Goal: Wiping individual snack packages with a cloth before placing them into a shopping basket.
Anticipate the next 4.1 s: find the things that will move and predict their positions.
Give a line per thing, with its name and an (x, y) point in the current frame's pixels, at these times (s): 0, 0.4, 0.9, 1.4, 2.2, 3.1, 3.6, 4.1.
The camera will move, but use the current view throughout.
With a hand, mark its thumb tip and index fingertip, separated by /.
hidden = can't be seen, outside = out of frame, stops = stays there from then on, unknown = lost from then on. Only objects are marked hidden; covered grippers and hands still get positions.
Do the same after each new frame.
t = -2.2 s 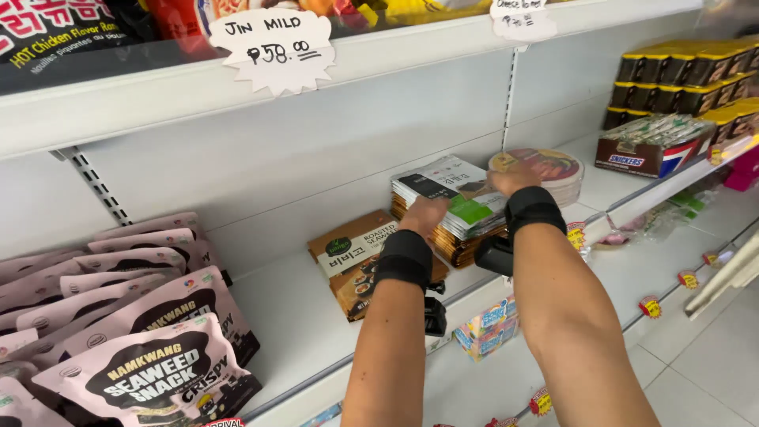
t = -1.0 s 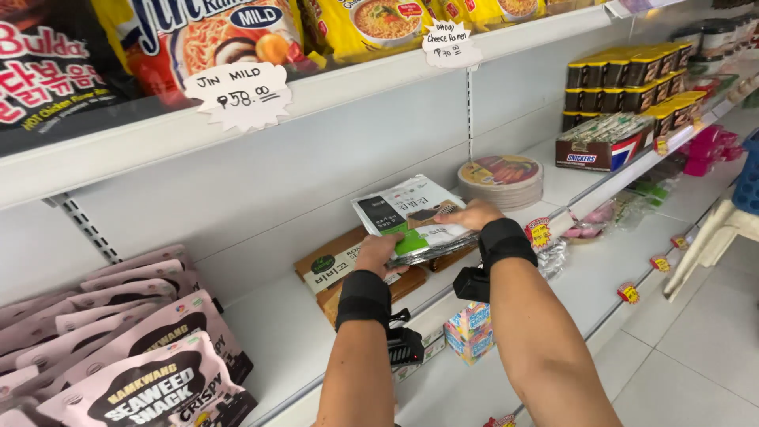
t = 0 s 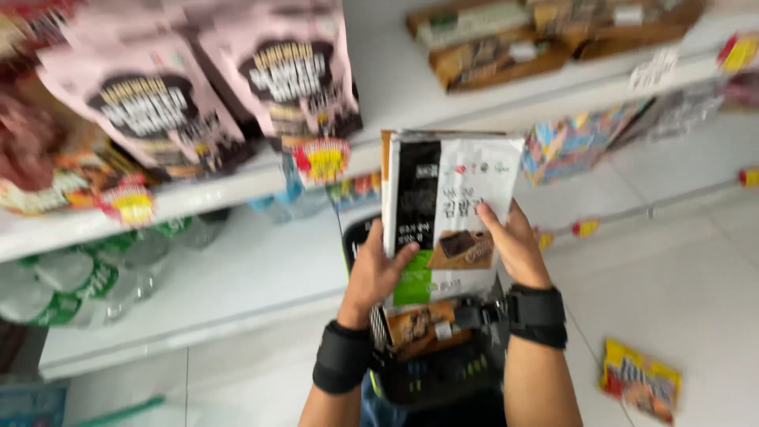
stack of white seaweed packs: (451, 217) (428, 272) (425, 302) (437, 240) hidden hidden hidden hidden
stack of brown roasted seaweed packs: (611, 18) (611, 18) (611, 18) (611, 18) outside outside (575, 3) (570, 6)
left hand: (417, 244)/(398, 224) (405, 289)/(374, 264) (425, 261)/(398, 236) outside (584, 51)/(619, 8) outside (559, 7)/(547, 16) (555, 9)/(546, 15)
right hand: (484, 211)/(487, 190) (451, 254)/(453, 241) (440, 253)/(450, 252) outside outside/(671, 1) (604, 7)/(631, 16) (601, 9)/(633, 23) (595, 9)/(625, 25)

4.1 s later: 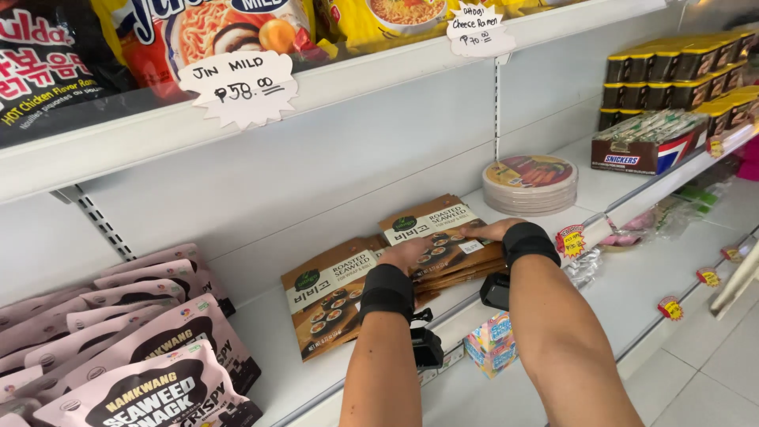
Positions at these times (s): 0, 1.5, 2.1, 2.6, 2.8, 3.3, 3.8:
stack of brown roasted seaweed packs: (441, 240) (404, 345) outside outside outside outside outside
stack of brown roasted seaweed packs: (334, 295) (334, 295) (334, 295) (334, 295) (334, 295) (334, 295) (351, 293)
left hand: (431, 243)/(426, 243) (377, 377)/(368, 350) outside outside outside (324, 283)/(326, 276) (337, 302)/(336, 310)
right hand: (460, 235)/(488, 234) (461, 368)/(455, 350) outside outside outside (332, 285)/(359, 279) (344, 279)/(362, 263)

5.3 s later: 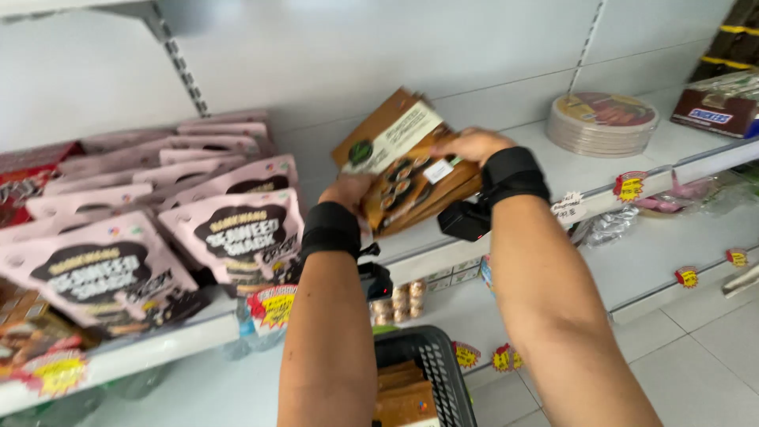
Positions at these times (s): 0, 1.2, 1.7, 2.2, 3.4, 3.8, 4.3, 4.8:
stack of brown roasted seaweed packs: (406, 163) outside (411, 413) stops
large bunch of pink seaweed snack pouches: (166, 237) (166, 237) (166, 237) (166, 237) (161, 251) (171, 247) (184, 240) (210, 230)
left hand: (379, 173)/(362, 182) outside (278, 377)/(264, 361) unknown
right hand: (432, 152)/(443, 153) outside/(419, 409) (326, 350)/(333, 319) (230, 249)/(215, 194) (9, 300)/outside (97, 289)/(69, 215) (120, 288)/(130, 193) (61, 309)/(39, 230)

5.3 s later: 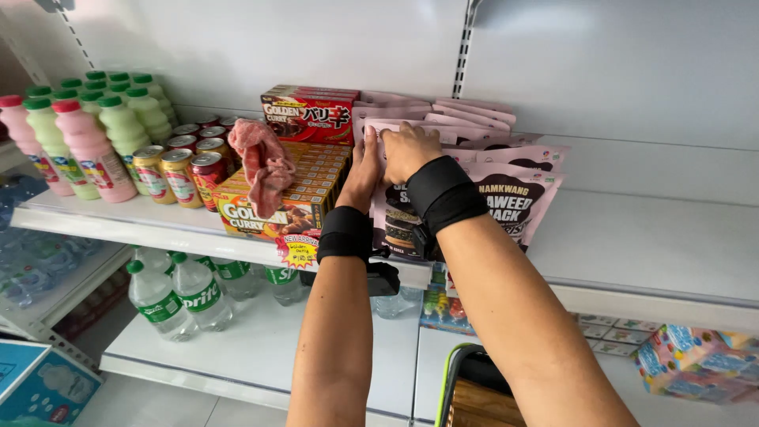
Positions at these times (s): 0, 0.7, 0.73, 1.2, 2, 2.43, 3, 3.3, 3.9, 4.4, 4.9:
large bunch of pink seaweed snack pouches: (460, 176) (548, 186) (551, 187) (591, 196) (682, 206) (731, 215) outside outside (682, 206) stops
small bunch of pink seaweed snack pouches: (391, 103) (391, 103) (391, 103) (391, 103) (391, 103) (391, 103) (391, 103) (391, 103) (440, 150) (394, 128) (388, 132)
left hand: (367, 129)/(365, 138) (476, 140)/(443, 142) (480, 140)/(447, 143) (533, 149)/(488, 149) (649, 156)/(577, 153) (722, 161)/(632, 155) outside/(664, 156) (719, 128)/(634, 128) (425, 97)/(395, 92) (377, 91)/(330, 81) (367, 89)/(335, 92)
right hand: (386, 185)/(388, 140) (482, 190)/(486, 145) (487, 191)/(489, 144) (539, 195)/(541, 147) (649, 194)/(651, 150) (712, 199)/(713, 155) (752, 203)/(753, 156) (703, 179)/(726, 130) (433, 152)/(441, 102) (385, 120)/(394, 69) (373, 122)/(388, 99)

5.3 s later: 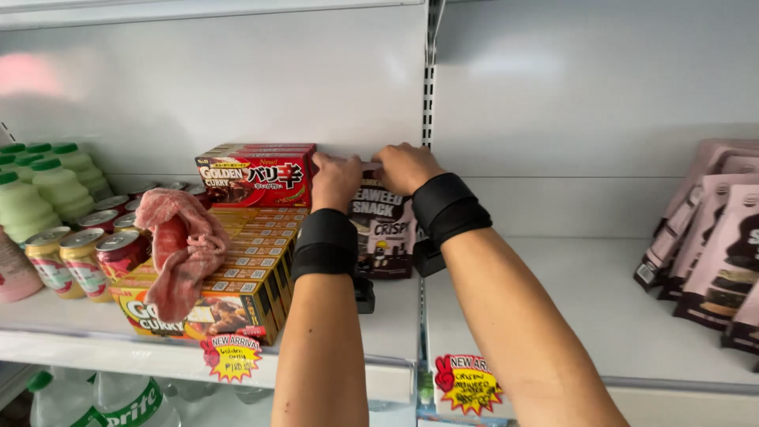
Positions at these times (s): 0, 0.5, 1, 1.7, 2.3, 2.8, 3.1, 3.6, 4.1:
small bunch of pink seaweed snack pouches: (379, 219) (507, 234) (601, 211) (619, 210) hidden hidden hidden hidden hidden
left hand: (354, 163)/(351, 162) (505, 176)/(462, 163) (616, 168)/(622, 158) (641, 160)/(600, 136) outside outside outside outside outside
right hand: (380, 175)/(378, 166) (538, 189)/(529, 177) (666, 155)/(661, 154) (685, 153)/(688, 151) outside outside outside outside outside

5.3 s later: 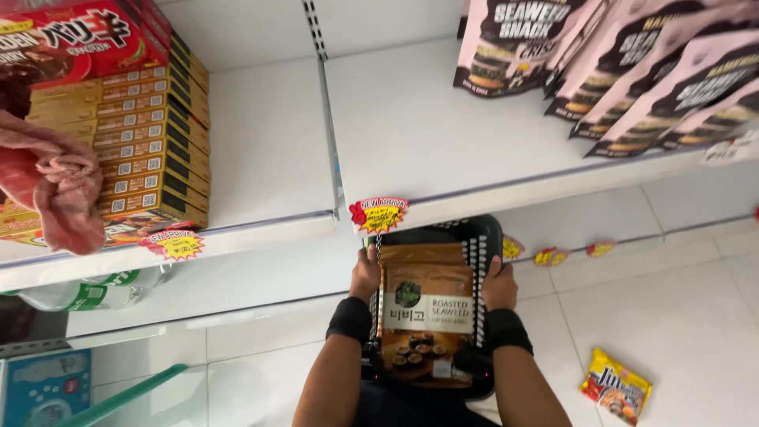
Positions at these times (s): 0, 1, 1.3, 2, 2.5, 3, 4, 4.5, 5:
stack of brown roasted seaweed packs: (427, 311) (427, 311) (427, 311) (427, 311) (427, 311) (427, 311) (427, 311) (326, 346) (337, 336)
black shopping basket with green handles: (433, 302) (335, 315) (317, 318) (307, 313) (268, 350) stops
pink cloth: (50, 178) (50, 178) (50, 178) (50, 178) outside (73, 192) (262, 318) (335, 299) (358, 304)
left hand: (372, 245)/(370, 249) (263, 283)/(270, 287) (244, 287)/(254, 294) (207, 290)/(199, 292) (8, 186)/outside outside (214, 323)/(206, 302) (270, 318)/(262, 313) (281, 330)/(269, 318)
right hand: (496, 254)/(502, 265) (390, 267)/(401, 273) (369, 265)/(382, 272) (348, 274)/(372, 265) (59, 274)/(78, 256) (26, 249)/(25, 183) (225, 306)/(216, 294) (313, 305)/(314, 280) (335, 305)/(341, 276)

